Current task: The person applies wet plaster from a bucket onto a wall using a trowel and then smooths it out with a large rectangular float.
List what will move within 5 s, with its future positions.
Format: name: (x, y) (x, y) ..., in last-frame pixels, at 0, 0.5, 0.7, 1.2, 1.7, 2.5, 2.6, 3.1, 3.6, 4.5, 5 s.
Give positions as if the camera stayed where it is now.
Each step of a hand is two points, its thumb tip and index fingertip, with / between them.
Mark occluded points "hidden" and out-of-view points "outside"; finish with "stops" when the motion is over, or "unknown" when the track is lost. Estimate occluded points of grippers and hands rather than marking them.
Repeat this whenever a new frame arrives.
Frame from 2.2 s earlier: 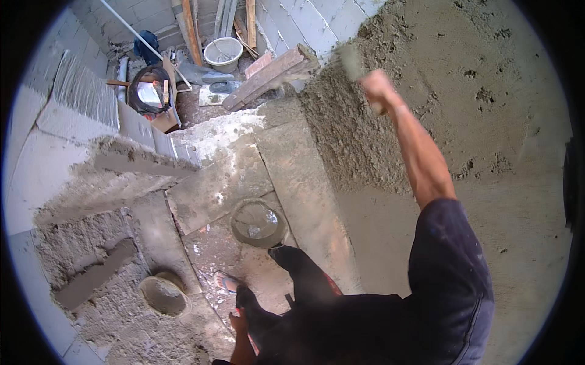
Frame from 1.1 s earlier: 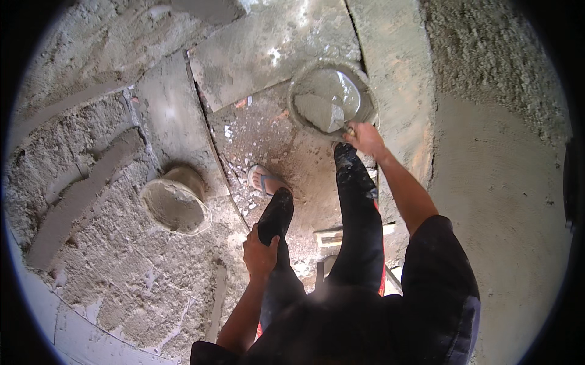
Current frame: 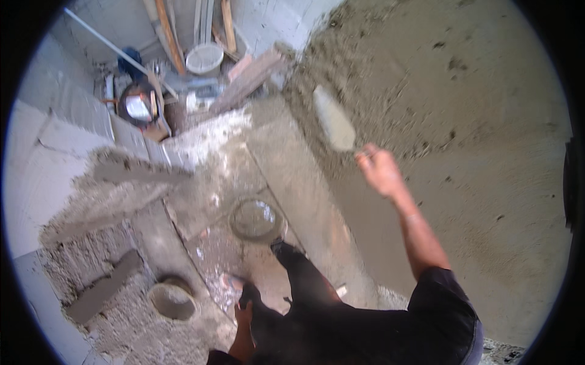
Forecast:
pointed trowel with wooden handle: (339, 130) (273, 211) (272, 229) (258, 212) (389, 65) (270, 210) (273, 222) (258, 227) (268, 271) (263, 233) (261, 222)
left hand: (251, 301)/(237, 302) (244, 311)/(227, 305) (243, 310)/(226, 303) (245, 303)/(228, 299) (250, 306)/(234, 305) (250, 312)/(233, 307) (250, 311)/(233, 306) (246, 308)/(230, 301) (222, 325)/(214, 325) (217, 331)/(216, 329) (221, 327)/(220, 328)
right hand: (360, 157)/(364, 155) (272, 222)/(274, 219) (268, 234)/(272, 231) (271, 228)/(274, 223) (399, 93)/(398, 102) (271, 222)/(272, 218) (268, 228)/(270, 224) (273, 243)/(278, 237) (321, 303)/(321, 294) (281, 263)/(286, 261) (288, 340)/(294, 329)

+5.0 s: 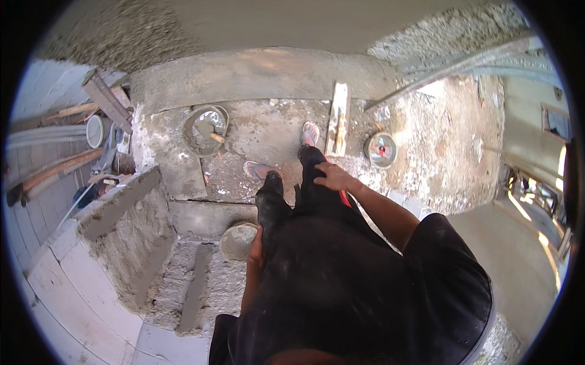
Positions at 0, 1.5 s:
large rectangular plastering float: (338, 119) (337, 75)
left hand: (259, 227)/(270, 227) (367, 137)/(351, 118)
right hand: (315, 181)/(315, 165) (349, 107)/(358, 102)

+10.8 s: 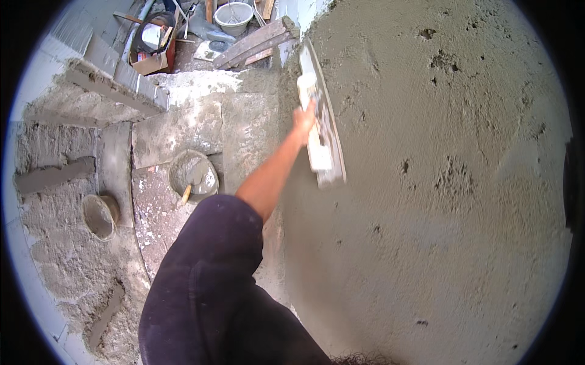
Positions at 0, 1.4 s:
left hand: (316, 102)/(318, 116) (340, 165)/(333, 162)

